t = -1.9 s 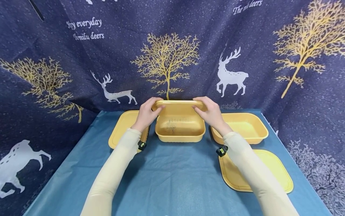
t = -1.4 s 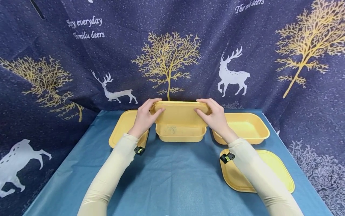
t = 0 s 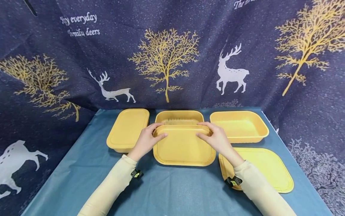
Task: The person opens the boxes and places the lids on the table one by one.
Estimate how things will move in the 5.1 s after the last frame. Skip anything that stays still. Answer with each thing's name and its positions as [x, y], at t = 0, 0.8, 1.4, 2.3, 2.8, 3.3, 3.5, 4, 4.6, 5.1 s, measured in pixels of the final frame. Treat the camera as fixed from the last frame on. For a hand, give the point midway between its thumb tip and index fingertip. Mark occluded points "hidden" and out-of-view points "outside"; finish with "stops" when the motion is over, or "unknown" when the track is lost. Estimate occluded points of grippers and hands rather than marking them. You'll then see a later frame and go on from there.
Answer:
yellow plastic lid: [184, 145] [184, 155] [184, 162] [185, 168] stops
left hand: [165, 129] [167, 138] [167, 145] [168, 151] [168, 153] [168, 153] [169, 153] [169, 153] [169, 153] [168, 150]
right hand: [196, 129] [196, 138] [195, 143] [196, 151] stops

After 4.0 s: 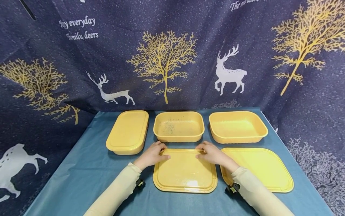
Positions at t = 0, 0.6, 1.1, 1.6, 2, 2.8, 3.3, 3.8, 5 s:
left hand: [168, 154] [168, 154] [168, 152] [163, 141] [141, 128] [106, 128] [107, 130] [110, 131] [111, 140]
right hand: [195, 154] [195, 154] [194, 152] [187, 145] [174, 140] [152, 134] [141, 132] [140, 134] [143, 130]

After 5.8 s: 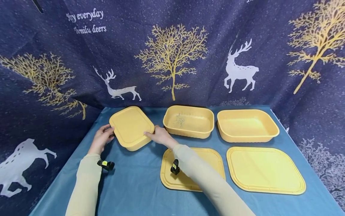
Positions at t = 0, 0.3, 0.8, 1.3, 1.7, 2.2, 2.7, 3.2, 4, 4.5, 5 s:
left hand: [110, 126] [109, 126] [106, 130] [104, 131] [103, 128] [104, 132] [104, 131] [106, 128] [108, 130] [114, 133] unknown
right hand: [148, 132] [147, 131] [150, 126] [150, 130] [146, 135] [149, 133] [147, 131] [149, 121] [151, 118] [151, 117] [145, 112]

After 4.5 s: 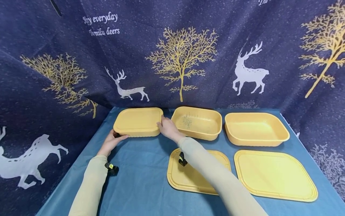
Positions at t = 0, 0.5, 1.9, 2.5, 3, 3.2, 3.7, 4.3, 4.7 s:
right hand: [159, 118] [154, 112] [147, 128] [146, 127] [145, 122] [145, 122] [145, 125] stops

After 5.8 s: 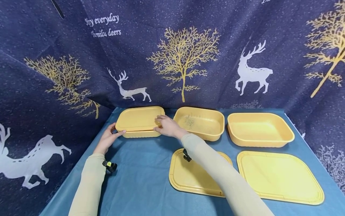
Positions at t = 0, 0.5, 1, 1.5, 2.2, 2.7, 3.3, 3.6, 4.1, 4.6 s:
yellow plastic lid: [140, 118] [141, 116] [141, 115] [142, 115] [143, 115] [142, 115] [142, 113] [141, 112] [140, 108] [139, 103]
left hand: [119, 126] [121, 123] [121, 122] [124, 121] [128, 123] [128, 122] [126, 118] [123, 116] [121, 109] [118, 103]
right hand: [153, 124] [155, 122] [155, 121] [154, 122] [153, 121] [152, 120] [152, 115] [154, 113] [155, 107] [155, 101]

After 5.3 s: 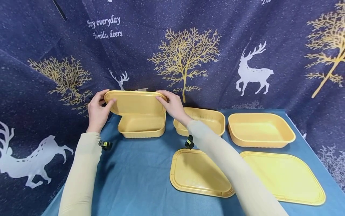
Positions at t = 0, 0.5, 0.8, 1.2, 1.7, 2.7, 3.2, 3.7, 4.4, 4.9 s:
yellow plastic lid: [136, 103] [134, 102] [131, 103] [126, 112] [123, 128] [127, 151] [130, 152] [132, 153] [133, 155] [133, 156]
left hand: [110, 93] [106, 90] [101, 88] [95, 96] [95, 113] [104, 135] [109, 137] [114, 139] [118, 142] [117, 144]
right hand: [155, 94] [156, 90] [154, 90] [149, 100] [145, 117] [144, 136] [147, 136] [150, 136] [155, 143] [154, 145]

